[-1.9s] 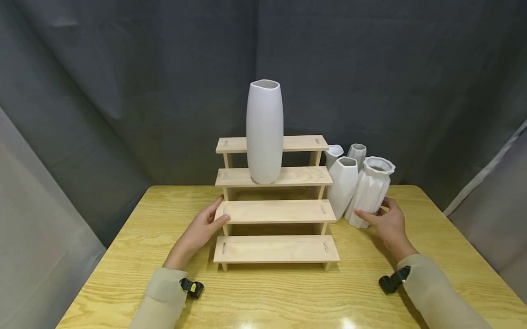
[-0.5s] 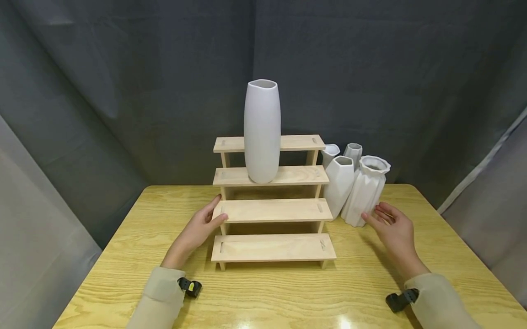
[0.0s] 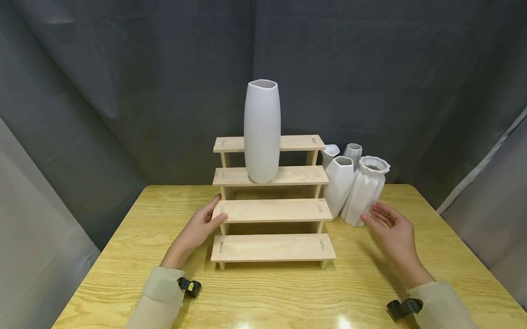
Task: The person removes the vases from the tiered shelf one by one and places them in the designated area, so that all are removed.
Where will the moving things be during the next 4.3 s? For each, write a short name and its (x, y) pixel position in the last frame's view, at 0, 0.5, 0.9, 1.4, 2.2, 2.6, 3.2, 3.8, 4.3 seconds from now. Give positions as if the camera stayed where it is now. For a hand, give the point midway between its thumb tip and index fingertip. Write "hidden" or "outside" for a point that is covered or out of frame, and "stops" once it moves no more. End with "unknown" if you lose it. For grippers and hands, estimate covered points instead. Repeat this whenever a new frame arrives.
right hand: (374, 207) (369, 206) (363, 205) (349, 200) (329, 184) (323, 180) (312, 173) (301, 167) (295, 164)

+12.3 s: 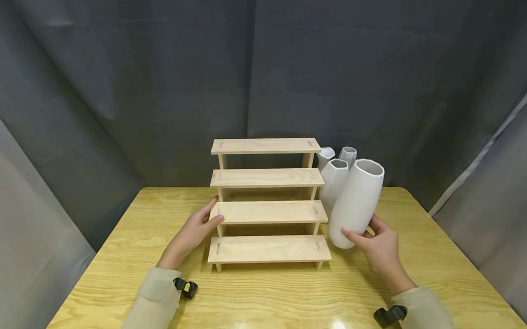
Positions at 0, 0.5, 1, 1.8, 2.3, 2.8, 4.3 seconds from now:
tall smooth white vase: (356, 203) (351, 205) (347, 209) stops
right hand: (355, 217) (351, 217) (351, 221) (354, 224) (351, 224) (350, 223) (364, 235)

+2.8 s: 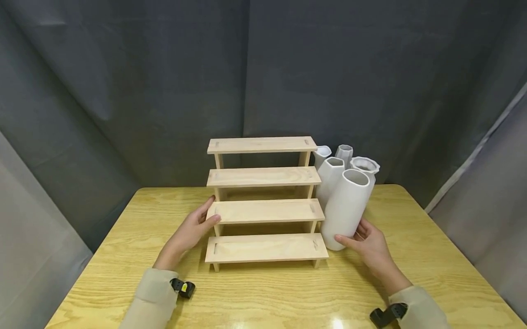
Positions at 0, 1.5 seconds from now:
right hand: (347, 221) (360, 232)

